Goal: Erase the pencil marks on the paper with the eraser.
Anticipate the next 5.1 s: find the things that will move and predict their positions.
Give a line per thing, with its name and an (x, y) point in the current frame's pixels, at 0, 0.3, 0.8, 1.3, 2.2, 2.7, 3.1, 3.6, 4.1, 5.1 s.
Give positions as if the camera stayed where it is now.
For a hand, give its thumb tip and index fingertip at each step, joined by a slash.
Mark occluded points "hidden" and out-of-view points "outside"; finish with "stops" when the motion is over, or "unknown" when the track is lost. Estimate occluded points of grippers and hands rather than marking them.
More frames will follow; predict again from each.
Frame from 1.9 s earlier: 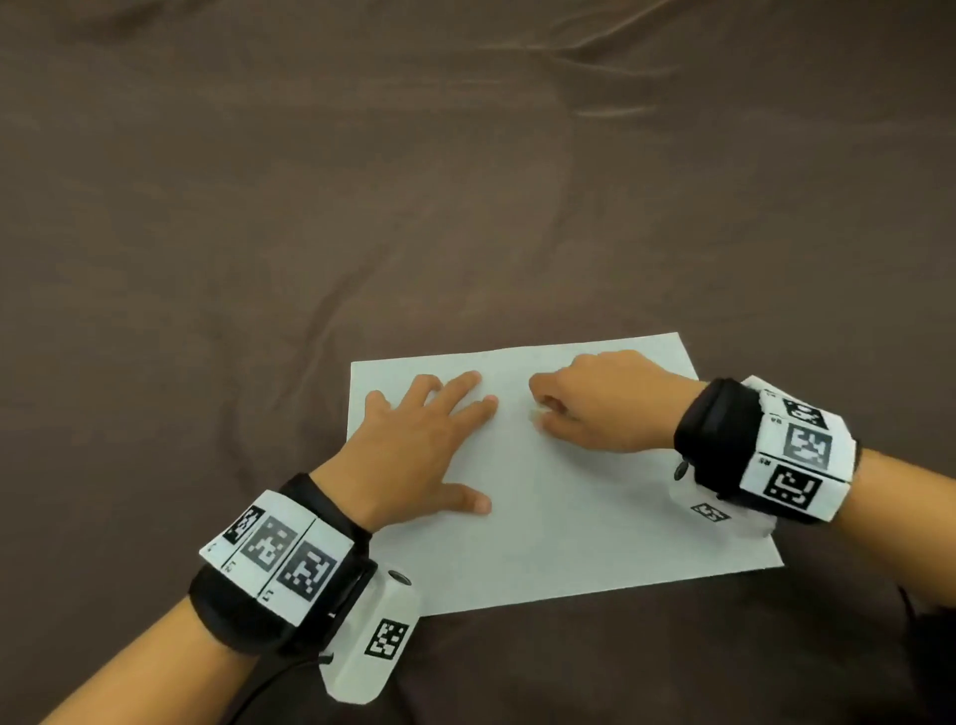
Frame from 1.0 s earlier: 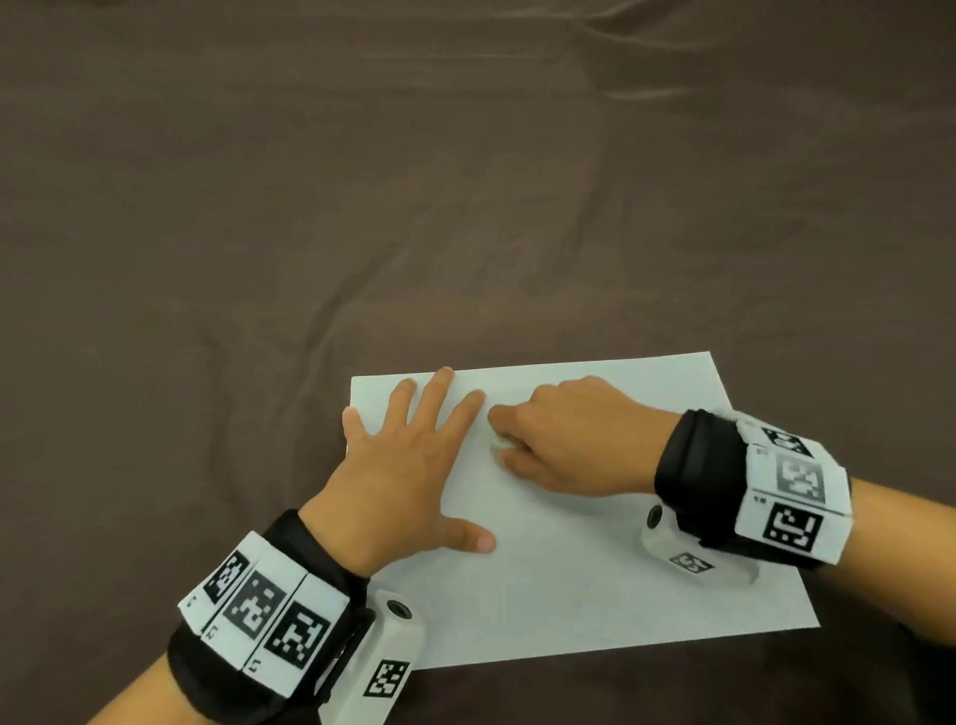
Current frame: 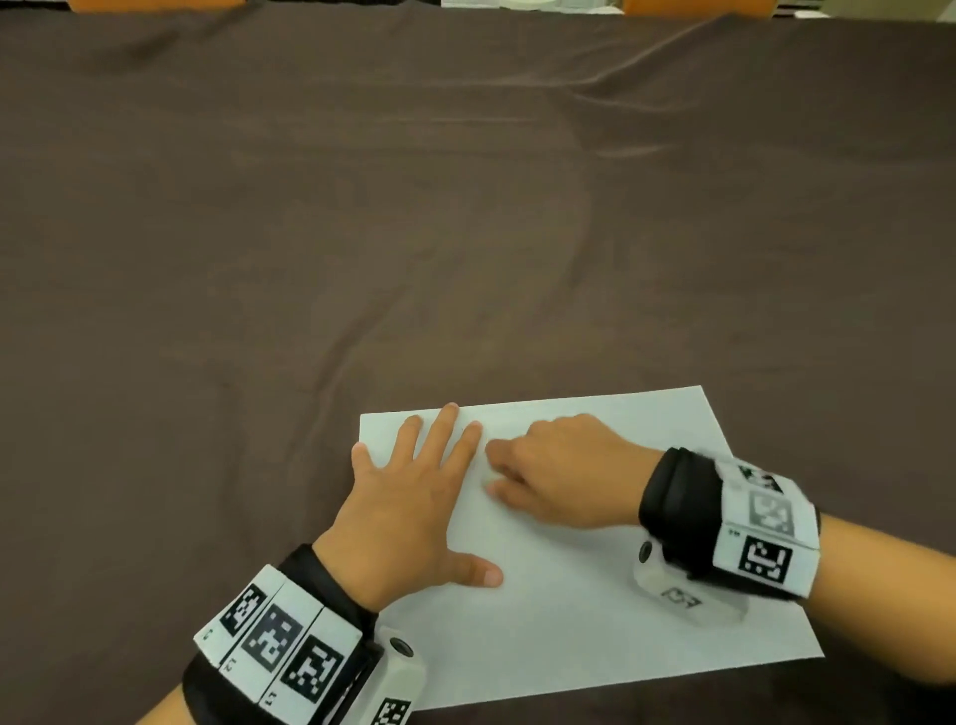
small white eraser: (494, 477) (553, 443) (625, 571) (631, 572) (638, 572) (636, 573) (636, 572) (634, 546) (508, 417) (504, 413)
left hand: (505, 577)/(474, 420) (508, 577)/(474, 420) (552, 691)/(583, 579) (560, 567)/(549, 463) (435, 519)/(425, 429) (504, 621)/(531, 524) (540, 615)/(551, 501) (517, 548)/(528, 455) (498, 543)/(516, 438) (498, 541)/(527, 450)
right hand: (488, 474)/(512, 472) (545, 440)/(586, 446) (606, 575)/(600, 545) (613, 574)/(603, 537) (607, 575)/(603, 545) (613, 570)/(608, 542) (613, 574)/(608, 542) (614, 547)/(631, 542) (506, 416)/(524, 421) (505, 414)/(518, 417)

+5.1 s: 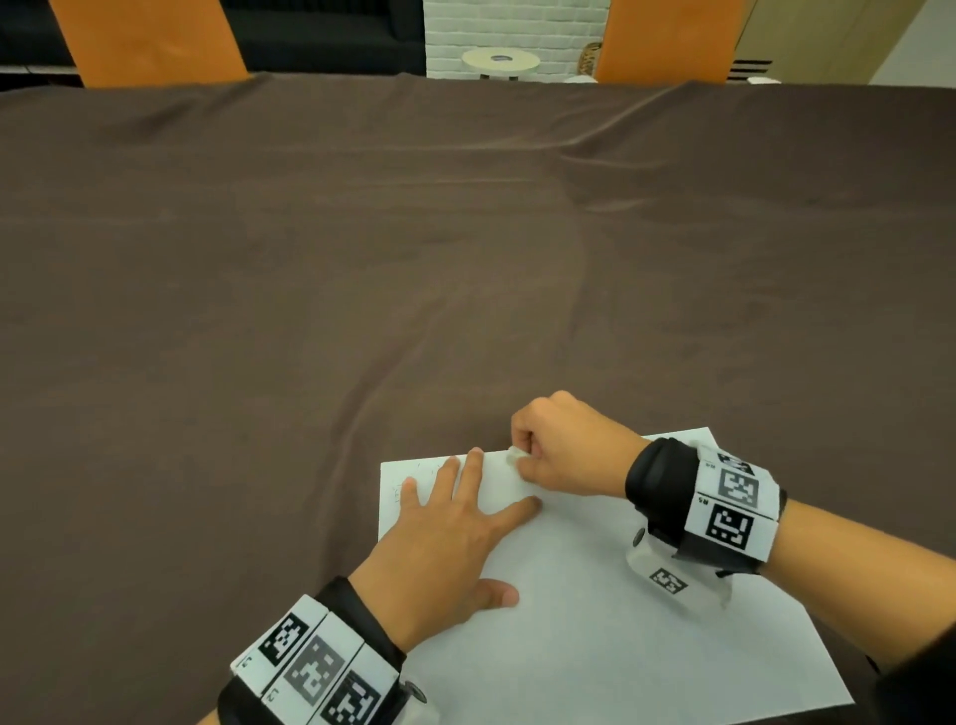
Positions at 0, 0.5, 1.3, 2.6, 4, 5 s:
small white eraser: (517, 456) (529, 471) (538, 483) (567, 457) (610, 439) (582, 505)
left hand: (519, 585)/(542, 492) (517, 588)/(499, 474) (517, 586)/(509, 463) (516, 588)/(519, 463) (511, 591)/(530, 470) (510, 587)/(553, 472)
right hand: (518, 457)/(531, 460) (533, 471)/(546, 474) (544, 486)/(558, 486) (569, 457)/(585, 460) (609, 437)/(629, 449) (584, 502)/(600, 498)

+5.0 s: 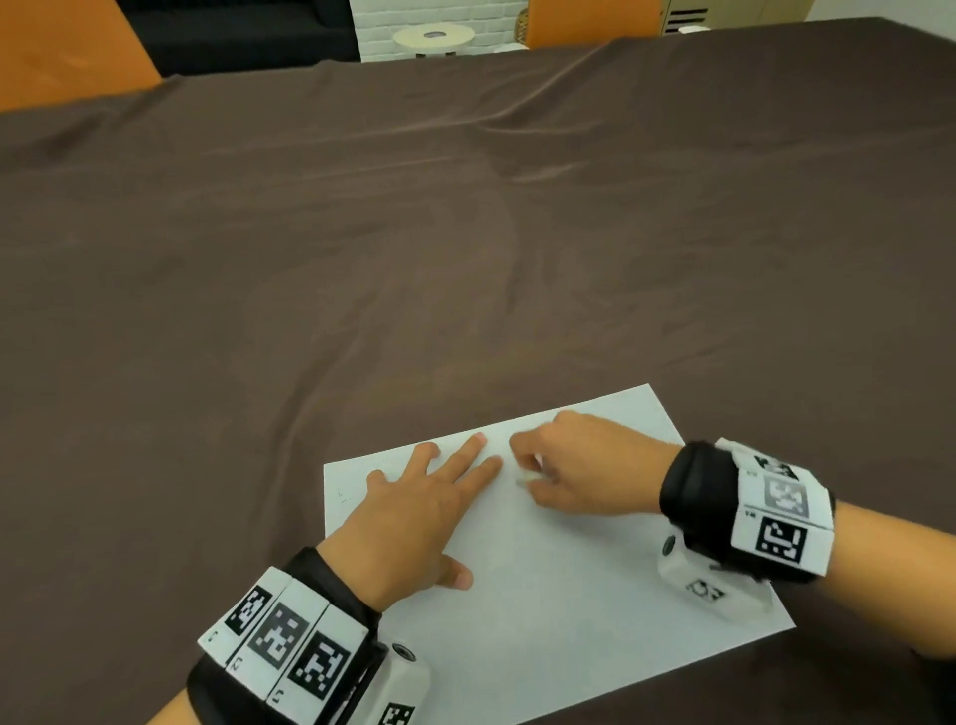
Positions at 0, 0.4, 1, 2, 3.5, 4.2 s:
small white eraser: (527, 478) (537, 449) (519, 478) (551, 466) (560, 490) (568, 490)
right hand: (529, 474)/(544, 469) (539, 448)/(553, 444) (518, 475)/(528, 470) (551, 465)/(559, 460) (560, 490)/(569, 481) (566, 490)/(578, 482)

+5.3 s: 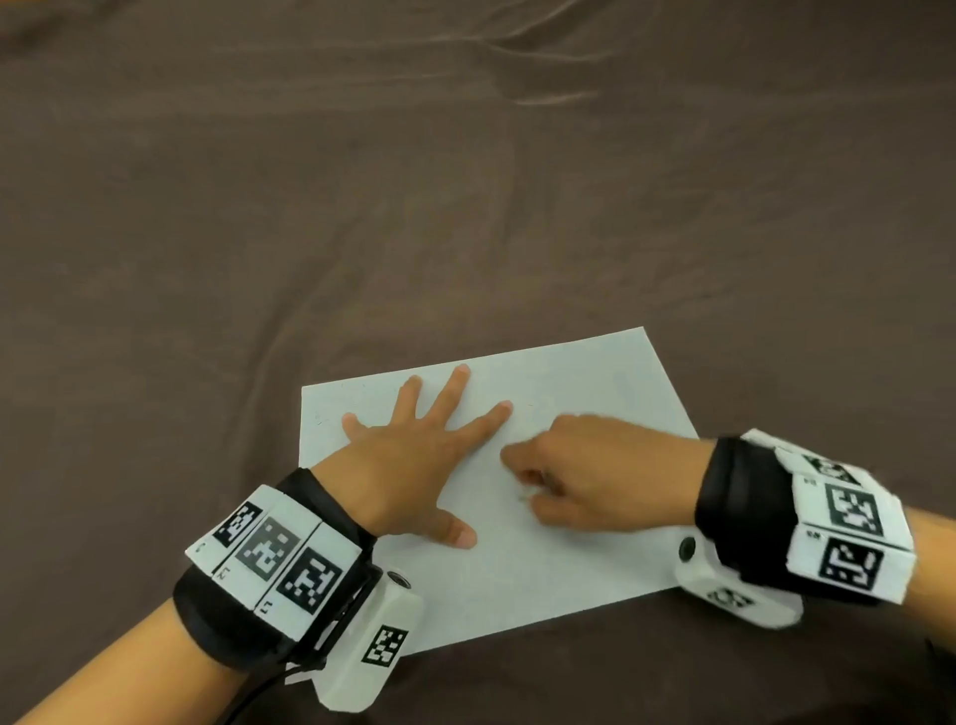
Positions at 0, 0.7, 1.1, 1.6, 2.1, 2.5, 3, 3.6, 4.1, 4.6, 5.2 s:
small white eraser: (532, 492) (516, 538) (525, 492) (489, 572) (513, 502) (522, 547) (542, 513) (588, 503) (596, 504) (595, 451) (560, 381)
left hand: (467, 546)/(506, 407) (467, 545)/(506, 406) (471, 596)/(509, 447) (467, 627)/(495, 446) (467, 627)/(483, 440) (466, 627)/(481, 440) (466, 629)/(482, 439) (489, 609)/(537, 484) (496, 674)/(507, 561) (523, 460)/(498, 420) (523, 473)/(548, 357)
right hand: (535, 493)/(550, 485) (516, 541)/(532, 536) (521, 493)/(535, 489) (486, 576)/(496, 572) (506, 504)/(530, 500) (521, 550)/(543, 541) (544, 516)/(562, 505) (581, 505)/(598, 496) (599, 494)/(588, 492) (609, 447)/(619, 454) (556, 383)/(565, 384)

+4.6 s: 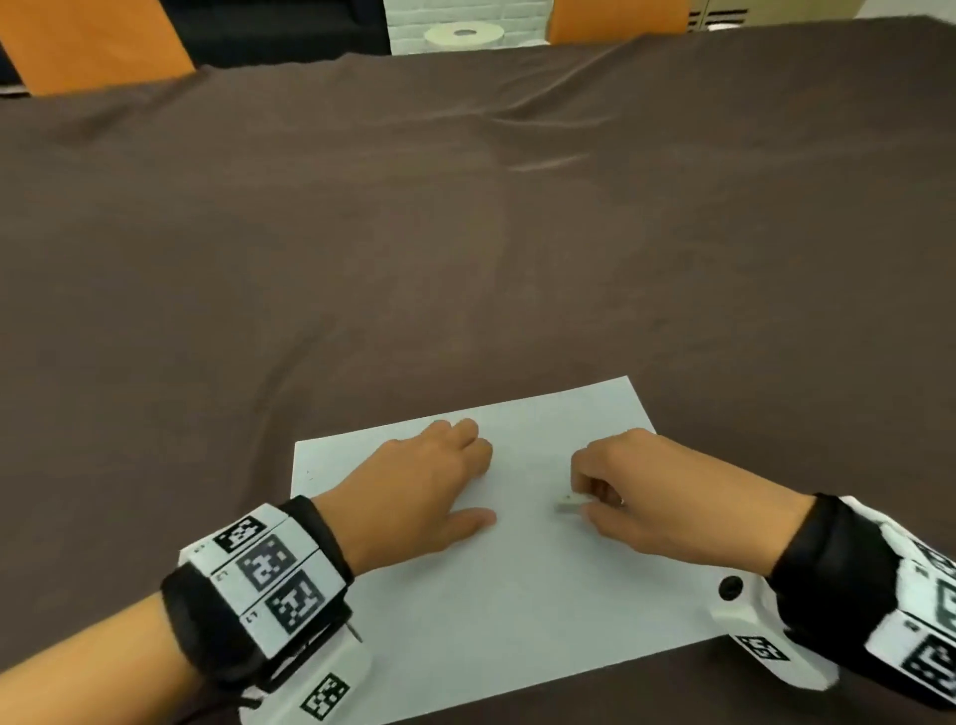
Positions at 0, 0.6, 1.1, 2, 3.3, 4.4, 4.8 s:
small white eraser: (572, 504) (542, 431) (536, 462) (542, 466) (546, 490) (542, 471) (546, 517)
left hand: (502, 512)/(482, 470) (508, 524)/(534, 407) (502, 531)/(535, 409) stops
right hand: (585, 501)/(596, 508) (538, 434)/(548, 434) (523, 463)/(524, 457) (535, 474)/(547, 473) (537, 491)/(552, 491) (527, 479)/(542, 474) (536, 515)/(554, 509)

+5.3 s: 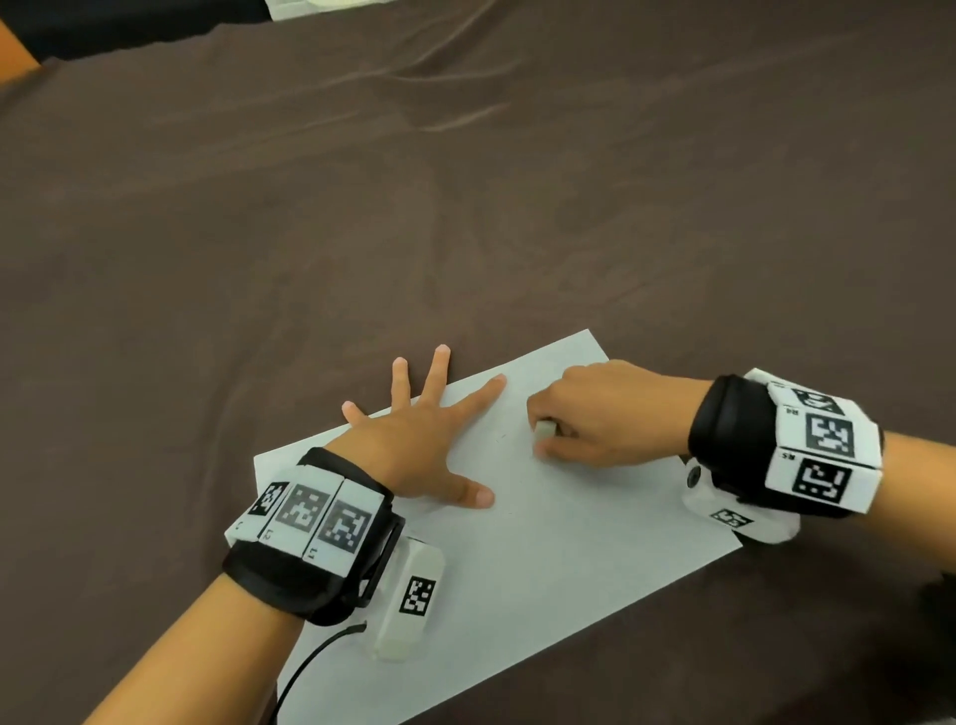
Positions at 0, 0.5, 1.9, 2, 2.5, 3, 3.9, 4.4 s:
small white eraser: (545, 431) (541, 483) (516, 486) (527, 443) (608, 516) (619, 536) (624, 541) (626, 542)
left hand: (491, 505)/(501, 379) (556, 534)/(529, 406) (556, 551)/(512, 391) (557, 550)/(511, 388) (557, 541)/(502, 403) (496, 547)/(472, 469) (536, 517)/(518, 427) (561, 571)/(573, 473)
right hand: (533, 434)/(549, 428) (529, 486)/(530, 471) (511, 490)/(515, 474) (514, 449)/(526, 436) (650, 596)/(622, 546) (641, 559)/(572, 478) (629, 545)/(577, 497) (624, 556)/(577, 499)

